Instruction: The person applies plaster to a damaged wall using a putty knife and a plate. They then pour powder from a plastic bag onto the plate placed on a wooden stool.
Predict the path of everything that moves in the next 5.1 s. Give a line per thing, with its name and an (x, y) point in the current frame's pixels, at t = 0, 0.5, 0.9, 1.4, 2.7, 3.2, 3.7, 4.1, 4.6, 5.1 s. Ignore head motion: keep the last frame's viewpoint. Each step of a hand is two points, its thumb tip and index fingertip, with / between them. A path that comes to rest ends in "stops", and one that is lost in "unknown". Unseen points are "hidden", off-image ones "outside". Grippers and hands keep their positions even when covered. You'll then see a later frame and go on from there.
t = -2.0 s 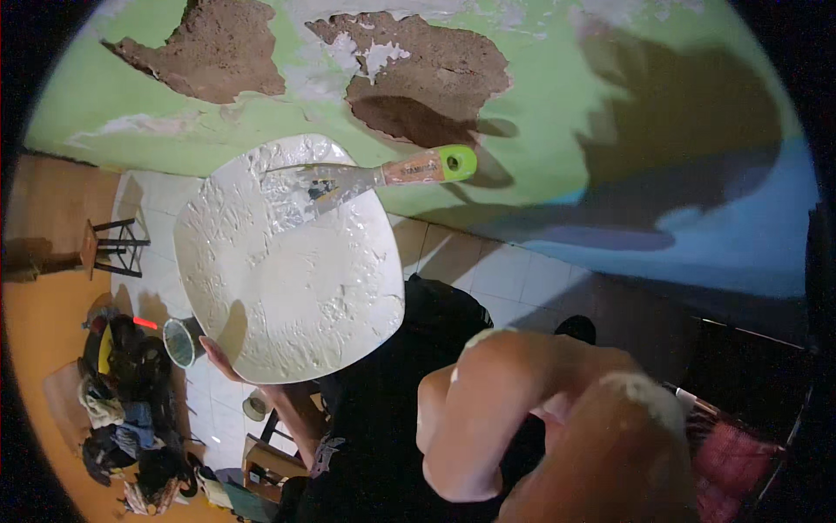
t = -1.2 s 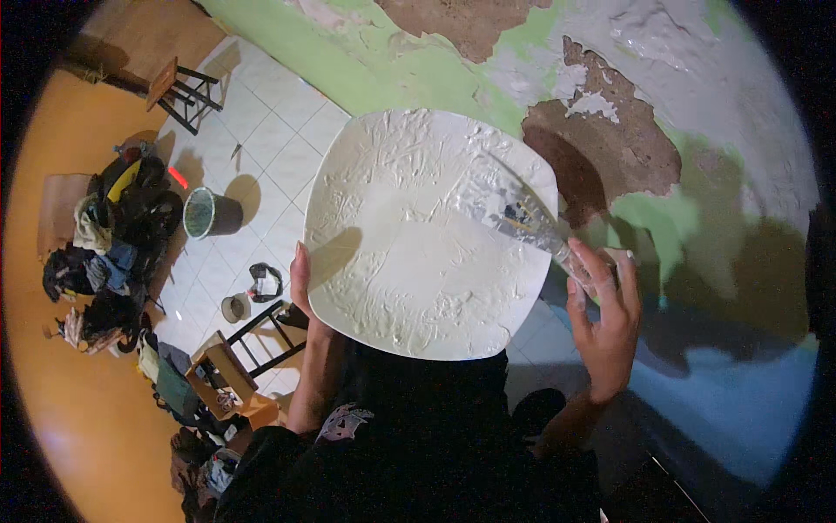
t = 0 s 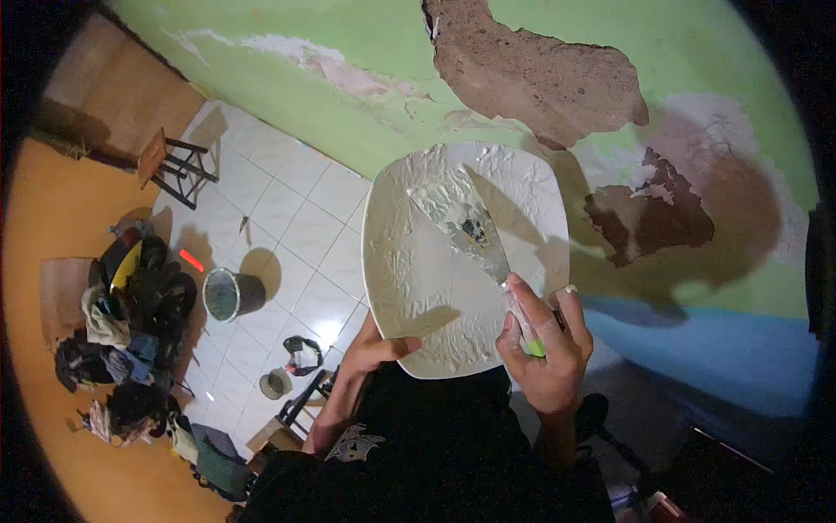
white square plate: (465, 259) (448, 263) (442, 258) (436, 265) (453, 268) (468, 265) (411, 259) (387, 249) (400, 259) (439, 275)
putty knife with green-tipped handle: (496, 268) (478, 264) (466, 252) (472, 258) (631, 243) (643, 275) (626, 225) (607, 232) (559, 302) (539, 335)
left hand: (412, 346)/(413, 281) (390, 339)/(395, 274) (391, 329)/(393, 275) (380, 313)/(386, 276) (388, 296)/(402, 277) (401, 292)/(420, 273) (341, 286)/(361, 269) (318, 281)/(335, 257) (338, 278)/(353, 260) (408, 306)/(415, 286)
right hand: (519, 325)/(517, 280) (492, 317)/(500, 275) (482, 304)/(487, 264) (498, 298)/(502, 269) (631, 269)/(638, 263) (637, 293)/(652, 287) (609, 238)/(629, 231) (591, 241)/(611, 237) (540, 320)/(559, 312) (535, 346)/(534, 347)

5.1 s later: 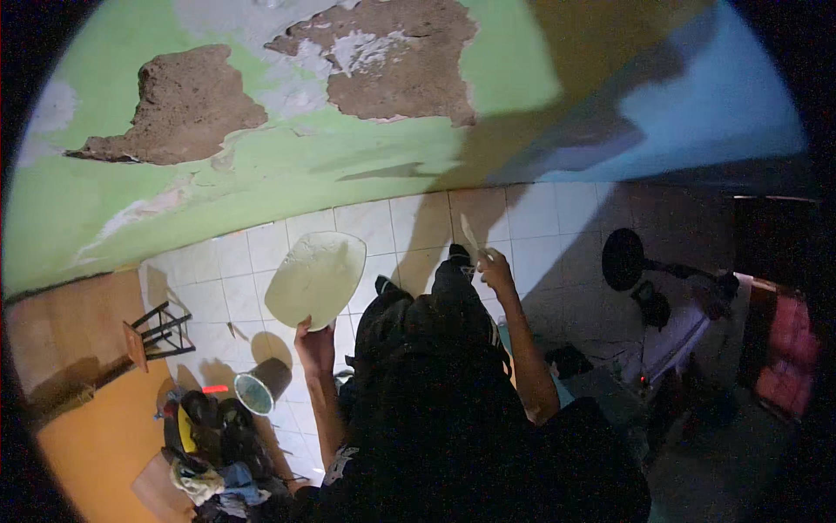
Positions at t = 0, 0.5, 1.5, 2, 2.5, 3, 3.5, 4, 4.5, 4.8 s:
white square plate: (316, 278) (347, 305) (297, 423) (332, 464) (316, 480) (350, 485) (386, 449) (378, 440) (354, 514) outside
putty knife with green-tipped handle: (474, 242) (504, 180) (245, 421) (248, 472) (271, 500) (314, 520) (359, 458) (356, 449) (320, 509) (276, 520)
small clear plastic powder bag: hidden hidden hidden (396, 486) (396, 486) (396, 486) (403, 489) (398, 501) (287, 518) (185, 460)
left hand: (307, 323)/(308, 300) (356, 327)/(354, 315) (316, 426)/(319, 421) (356, 453)/(359, 446) (343, 476)/(343, 460) (365, 475)/(368, 461) (378, 448)/(388, 430) (362, 439)/(376, 423) (385, 502)/(393, 485) outside/(360, 516)
right hand: (476, 256)/(480, 255) (508, 194)/(512, 186) (244, 393)/(252, 387) (245, 452)/(251, 447) (267, 473)/(273, 477) (303, 497)/(310, 501) (397, 481)/(398, 482) (391, 493)/(395, 494) (280, 508)/(284, 507) (182, 453)/(184, 452)

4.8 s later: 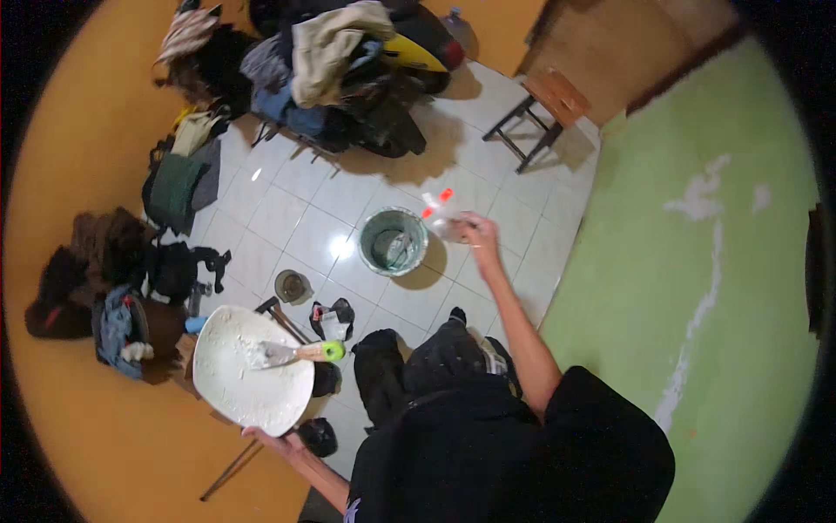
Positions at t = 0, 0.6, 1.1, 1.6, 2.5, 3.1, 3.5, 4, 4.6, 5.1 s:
white square plate: (253, 370) (321, 237) (420, 213) (467, 246) (567, 189) stops
putty knife with green-tipped handle: (295, 353) (359, 362) (447, 364) (495, 451) (734, 105) stops
small clear plastic powder bag: (447, 222) (718, 485) outside hidden (644, 288) (627, 210) (653, 186) (666, 186) (672, 178) (692, 146)
left hand: (242, 430)/(248, 403) (187, 314)/(234, 288) (256, 267)/(315, 258) (288, 286)/(357, 290) (516, 269)/(566, 274) (620, 238)/(615, 240) (647, 214)/(636, 217) (653, 217)/(642, 231) (648, 241)/(646, 244) (687, 205)/(683, 205)
right hand: (454, 218)/(449, 213) (728, 507)/(736, 464) outside unknown

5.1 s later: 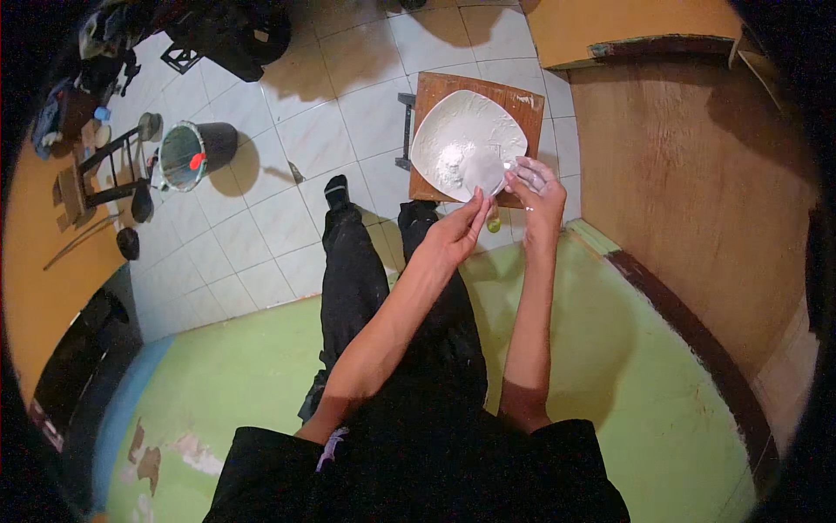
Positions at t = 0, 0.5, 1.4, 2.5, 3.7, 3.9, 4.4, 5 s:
small clear plastic powder bag: (485, 171) (492, 162) (522, 177) (529, 174) (481, 177) (483, 168) (461, 76) (464, 91)
left hand: (475, 193)/(482, 193) (490, 189)/(492, 185) (495, 170)/(509, 175) (495, 156)/(512, 156) (479, 164)/(471, 163) (485, 167)/(472, 158) (427, 86)/(432, 67) (436, 95)/(429, 75)
right hand: (509, 174)/(519, 161) (521, 173)/(534, 158) (522, 175)/(542, 153) (526, 181)/(561, 151) (506, 228)/(507, 225) (491, 251)/(490, 250) (493, 272)/(490, 271) (524, 185)/(520, 180)

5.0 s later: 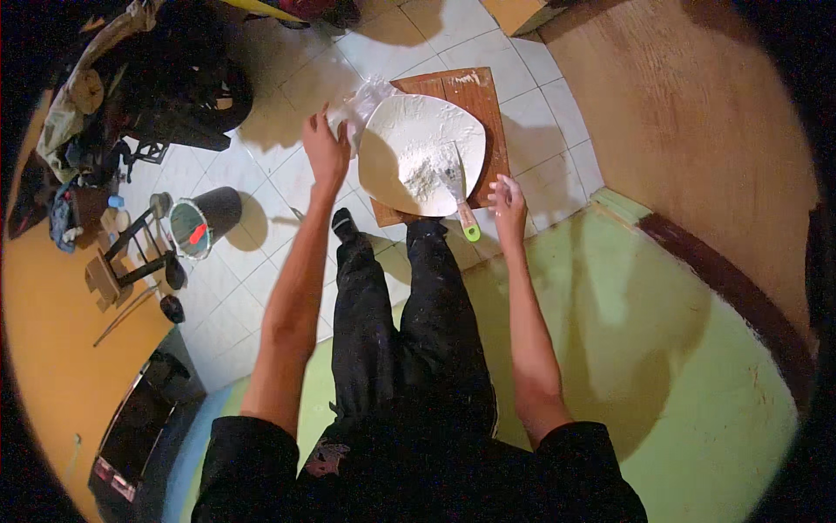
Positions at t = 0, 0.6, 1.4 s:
white square plate: (421, 154) (429, 153) (441, 152)
left hand: (346, 122)/(329, 104) (370, 158)/(362, 149) (374, 165)/(372, 157)
right hand: (499, 184)/(497, 178) (483, 174)/(488, 162) (498, 178)/(503, 165)

